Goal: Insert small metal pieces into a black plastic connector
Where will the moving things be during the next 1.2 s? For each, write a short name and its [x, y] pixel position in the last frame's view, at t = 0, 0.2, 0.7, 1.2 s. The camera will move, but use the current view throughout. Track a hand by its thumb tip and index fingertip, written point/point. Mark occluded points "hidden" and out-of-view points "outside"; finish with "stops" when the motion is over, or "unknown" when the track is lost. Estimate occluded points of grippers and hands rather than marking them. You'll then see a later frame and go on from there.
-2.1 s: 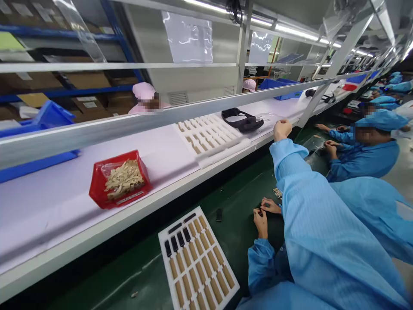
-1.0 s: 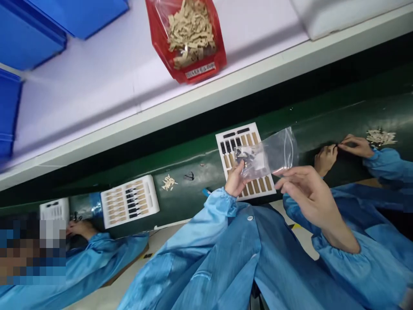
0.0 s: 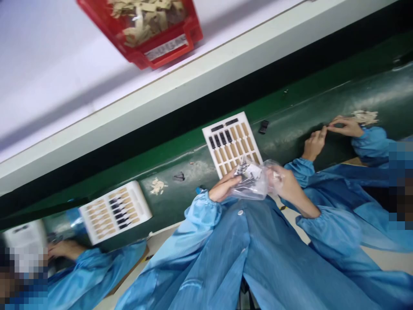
large clear zip bag: [265, 178] [252, 178] [254, 178] [252, 184]
small clear parts bag with white label: [249, 176] [242, 176] [240, 174] [241, 185]
left hand: [240, 179]/[244, 167] [241, 172]/[241, 168] [238, 175]/[236, 163] [241, 183]/[237, 178]
right hand: [263, 172]/[259, 172] [261, 173]/[259, 174] [253, 180]/[251, 176] [251, 181]/[251, 181]

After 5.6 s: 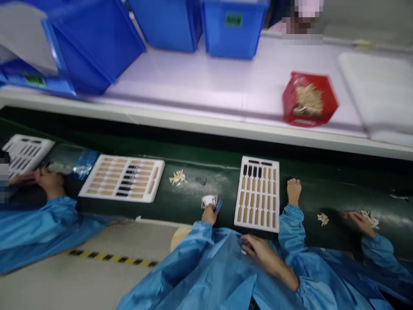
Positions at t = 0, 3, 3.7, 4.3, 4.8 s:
small clear parts bag with white label: [209, 201] [212, 197] [212, 198] [179, 190] [180, 190]
left hand: [220, 204]/[216, 203] [207, 283]/[207, 284] [184, 218]/[189, 220] [183, 186]/[187, 185] [183, 187]/[188, 184]

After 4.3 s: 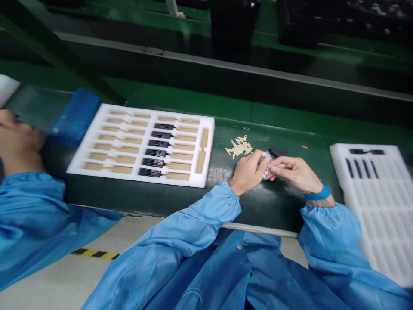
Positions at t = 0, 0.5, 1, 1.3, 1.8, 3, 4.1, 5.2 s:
small clear parts bag with white label: [267, 166] [263, 166] [267, 171] [272, 164] [279, 167] [268, 163] [231, 173] [232, 173]
bunch of small metal pieces: hidden hidden hidden hidden hidden hidden [266, 179] [270, 189]
left hand: [268, 159]/[267, 160] [268, 162]/[268, 158] [275, 168]/[264, 168] [272, 162]/[261, 165] [275, 169]/[265, 172] [262, 160]/[260, 159] [222, 173]/[219, 162] [264, 175]/[270, 176]
right hand: [273, 169]/[270, 171] [267, 174]/[268, 180] [263, 173]/[266, 176] [266, 169]/[268, 173] [277, 162]/[281, 165] [272, 162]/[269, 157] [267, 173]/[265, 173] [272, 178]/[274, 179]

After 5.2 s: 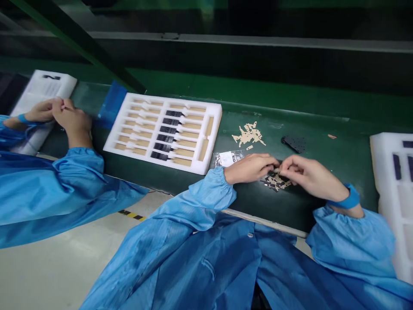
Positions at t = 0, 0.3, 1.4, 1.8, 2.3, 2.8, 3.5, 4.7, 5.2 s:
small flat metal piece: [278, 170] [277, 149] [271, 153] [273, 150] [272, 154] [271, 155] [271, 156] [285, 151] [298, 129]
left hand: [271, 167]/[279, 168] [268, 150]/[275, 147] [263, 148]/[267, 150] [253, 140]/[258, 136] [270, 155]/[270, 153] [268, 155]/[269, 154] [268, 158]/[270, 159] [273, 159]/[271, 154] [262, 144]/[266, 139]
right hand: [279, 170]/[282, 172] [281, 150]/[284, 150] [274, 156]/[272, 157] [277, 154]/[275, 156] [277, 155]/[275, 158] [275, 156]/[272, 157] [274, 158]/[272, 161] [283, 153]/[285, 159] [293, 151]/[300, 132]

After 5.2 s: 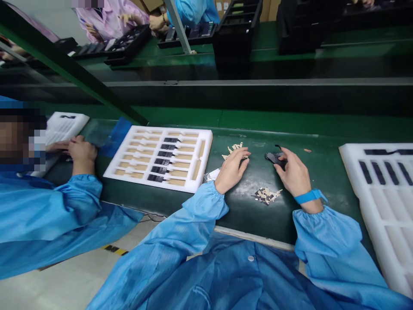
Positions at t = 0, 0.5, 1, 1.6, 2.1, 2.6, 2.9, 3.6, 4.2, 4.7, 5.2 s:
black plastic connector: [275, 158] [269, 164] [267, 166] [264, 165] [264, 166] [264, 165] [263, 165] [264, 164] [264, 165] [264, 164] [260, 163]
small flat metal piece: [277, 146] [271, 150] [278, 151] [269, 150] [271, 165] stops
left hand: [248, 161]/[251, 156] [256, 166]/[260, 157] [259, 169]/[264, 156] [260, 167]/[258, 166] [262, 170]/[263, 168] [262, 170]/[264, 168] [263, 170]/[264, 168] [262, 170]/[264, 168] [261, 171]/[264, 168] [261, 172]/[263, 168] [260, 162]/[256, 165]
right hand: [277, 165]/[280, 148] [272, 169]/[275, 151] [271, 169]/[277, 154] [268, 169]/[273, 155] [265, 166]/[270, 168] [266, 168]/[271, 169] [265, 168]/[270, 169] [265, 169]/[270, 169] [266, 168]/[271, 169] [267, 166]/[270, 168] [272, 165]/[273, 165]

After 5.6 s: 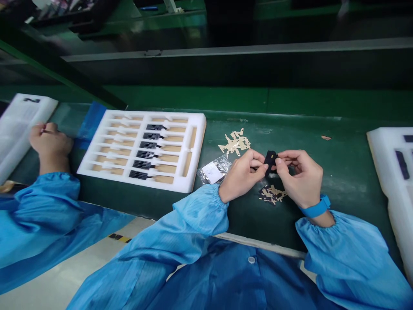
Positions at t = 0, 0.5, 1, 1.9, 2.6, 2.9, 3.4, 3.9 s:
right hand: [279, 161]/[279, 157] [276, 163]/[278, 165] [275, 164]/[280, 165] [276, 163]/[280, 165] [276, 163]/[281, 164] [275, 161]/[280, 163] [287, 154]/[288, 158] [275, 159]/[282, 162]

